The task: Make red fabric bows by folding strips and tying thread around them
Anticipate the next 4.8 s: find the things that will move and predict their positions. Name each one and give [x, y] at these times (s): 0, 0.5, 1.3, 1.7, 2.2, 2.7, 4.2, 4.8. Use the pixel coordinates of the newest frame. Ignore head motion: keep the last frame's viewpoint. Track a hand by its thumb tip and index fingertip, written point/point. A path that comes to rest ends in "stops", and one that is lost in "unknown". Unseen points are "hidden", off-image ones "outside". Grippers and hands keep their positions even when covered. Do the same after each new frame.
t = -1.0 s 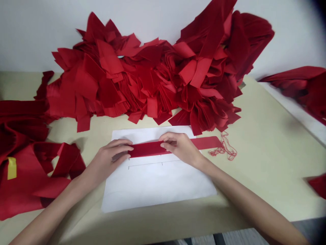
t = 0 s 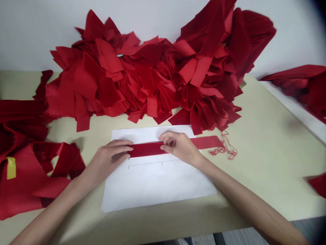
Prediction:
right hand: [162, 147]/[160, 142] [163, 146]/[159, 145] [162, 145]/[160, 144] [164, 152]/[160, 149] [165, 152]/[159, 150] [165, 153]/[160, 150] [162, 149]/[160, 148] [163, 148]/[160, 147]

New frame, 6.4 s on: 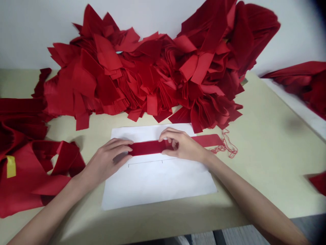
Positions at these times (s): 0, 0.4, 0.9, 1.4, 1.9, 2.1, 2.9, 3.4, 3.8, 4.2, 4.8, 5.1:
red fabric strip: [171, 144] [171, 145] [173, 145] [172, 145] [166, 146] [159, 147] [154, 147] [157, 147] stops
right hand: [165, 152]/[161, 144] [164, 151]/[162, 148] [203, 131]/[199, 132] [216, 136]/[215, 136] [193, 133]/[193, 135] [173, 143]/[166, 148] [161, 150]/[153, 140] [171, 149]/[159, 141] [168, 152]/[164, 149] [165, 152]/[165, 150] [164, 151]/[164, 151] [169, 146]/[165, 149]

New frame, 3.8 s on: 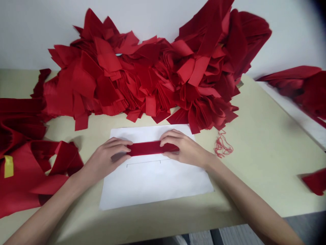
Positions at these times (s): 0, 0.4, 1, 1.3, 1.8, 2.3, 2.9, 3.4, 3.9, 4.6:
left hand: [129, 154]/[130, 154] [129, 154]/[130, 154] [129, 155]/[130, 153] [129, 155]/[130, 154] [129, 154]/[130, 154] [129, 155]/[130, 154] [128, 155]/[130, 154] [129, 155]/[130, 154] [129, 155]/[130, 154] [134, 152]/[137, 151]
right hand: [166, 152]/[162, 149] [162, 152]/[163, 150] [162, 151]/[162, 151] [167, 146]/[162, 149] [189, 147]/[183, 145] [190, 147]/[183, 145] [188, 149]/[183, 145] [166, 151]/[160, 151] [166, 150]/[160, 151] [166, 149]/[161, 153]

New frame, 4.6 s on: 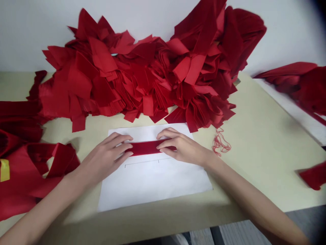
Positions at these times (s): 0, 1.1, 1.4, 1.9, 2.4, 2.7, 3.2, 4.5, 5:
left hand: [132, 152]/[135, 151] [150, 156]/[157, 157] [151, 155]/[158, 156] [152, 154]/[158, 154] [151, 153]/[155, 154] [151, 153]/[155, 153] [151, 153]/[156, 152] [153, 152]/[156, 152] [153, 149]/[151, 157]
right hand: [164, 148]/[159, 153] [186, 147]/[181, 143] [186, 143]/[181, 143] [186, 143]/[181, 138] [185, 142]/[178, 136] [185, 143]/[180, 138] [185, 142]/[181, 139] [161, 150]/[159, 151] [162, 151]/[163, 153]

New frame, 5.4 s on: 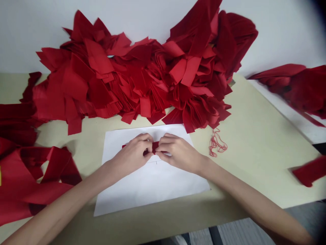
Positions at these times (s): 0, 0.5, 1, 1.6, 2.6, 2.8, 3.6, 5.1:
left hand: [151, 150]/[149, 157] [151, 149]/[148, 157] [150, 148]/[149, 157] [151, 149]/[152, 142] [149, 152]/[153, 147] [149, 152]/[154, 148] [150, 144]/[153, 147] [149, 155]/[153, 160]
right hand: [158, 151]/[159, 155] [159, 150]/[159, 156] [161, 148]/[158, 153] [160, 144]/[157, 145] [156, 152]/[155, 145] [158, 154]/[155, 147] [159, 153]/[158, 155] [163, 155]/[159, 157]

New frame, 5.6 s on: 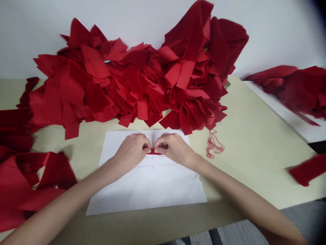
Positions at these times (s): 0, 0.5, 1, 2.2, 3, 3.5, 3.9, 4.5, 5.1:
red fabric strip: [153, 151] [153, 151] [153, 150] [153, 150] [153, 149] [152, 148] [153, 149] [153, 159] [152, 158]
left hand: [146, 147]/[151, 153] [145, 149]/[151, 156] [147, 148]/[152, 152] [144, 146]/[149, 153] [144, 155]/[144, 160] [150, 150]/[145, 160] [150, 148]/[148, 155] [150, 154]/[147, 163] [145, 162]/[143, 169]
right hand: [158, 148]/[155, 152] [160, 150]/[156, 155] [159, 148]/[157, 152] [160, 148]/[157, 150] [160, 154]/[159, 156] [159, 151]/[159, 155] [155, 149]/[155, 153] [156, 155]/[160, 159] [156, 162]/[159, 165]

